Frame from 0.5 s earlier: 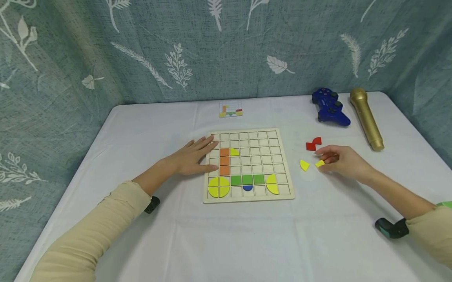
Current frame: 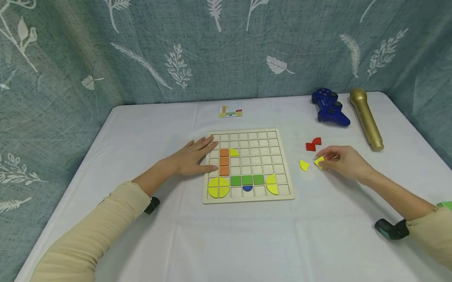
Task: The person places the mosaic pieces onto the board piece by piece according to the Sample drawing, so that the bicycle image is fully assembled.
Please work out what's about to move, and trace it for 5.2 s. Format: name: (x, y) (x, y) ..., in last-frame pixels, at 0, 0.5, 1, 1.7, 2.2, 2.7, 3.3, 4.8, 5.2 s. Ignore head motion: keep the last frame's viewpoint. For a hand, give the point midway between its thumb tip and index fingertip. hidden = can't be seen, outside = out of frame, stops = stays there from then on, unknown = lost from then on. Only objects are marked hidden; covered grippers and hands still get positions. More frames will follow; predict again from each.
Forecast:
yellow quarter-circle mosaic piece: (319, 161) (300, 177) (287, 187) (282, 189) stops
yellow quarter-circle mosaic piece: (304, 165) (304, 165) (304, 165) (304, 165) (304, 165) (304, 165) (304, 165) (291, 167) (284, 174)
right hand: (306, 160) (290, 173) (278, 183) (273, 182) (284, 168) (297, 155) (290, 163) (281, 166) (274, 172)

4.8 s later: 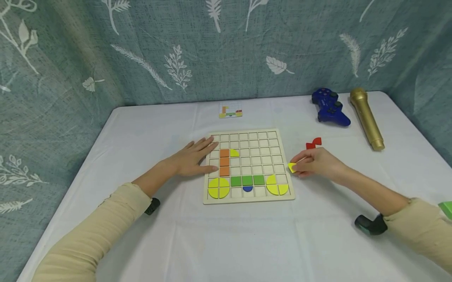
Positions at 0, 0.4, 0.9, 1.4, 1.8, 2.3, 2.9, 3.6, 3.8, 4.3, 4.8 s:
yellow quarter-circle mosaic piece: (292, 168) (284, 174) (284, 177) stops
red quarter-circle mosaic piece: (317, 141) (317, 141) (317, 141) (317, 141) (317, 141) (317, 141) (317, 141) (318, 139) (319, 138) (314, 136) (294, 149)
right hand: (282, 166) (274, 172) (274, 172) (272, 172) (280, 164) (302, 144) (313, 131) (305, 139) (305, 139) (301, 136) (283, 147)

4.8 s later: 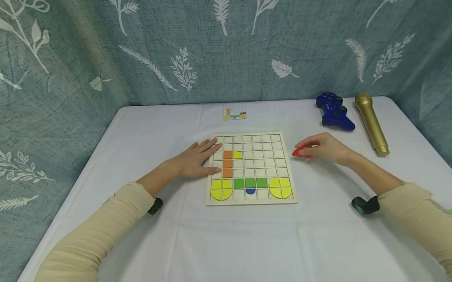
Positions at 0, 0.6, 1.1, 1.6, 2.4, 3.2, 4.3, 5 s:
red quarter-circle mosaic piece: (297, 153) (278, 165) (273, 171) stops
right hand: (287, 150) (268, 162) (262, 168) (262, 161) (259, 163) (282, 134) (300, 148) (303, 147)

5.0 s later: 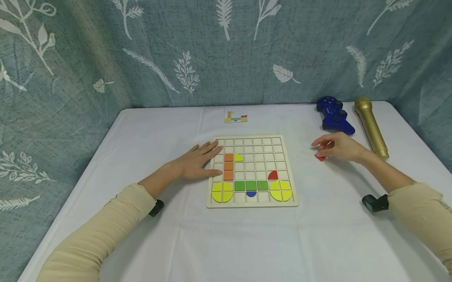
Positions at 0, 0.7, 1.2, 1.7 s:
red square mosaic piece: (321, 155) (306, 151) (286, 165) (282, 172)
right hand: (303, 150) (296, 149) (277, 161) (272, 169)

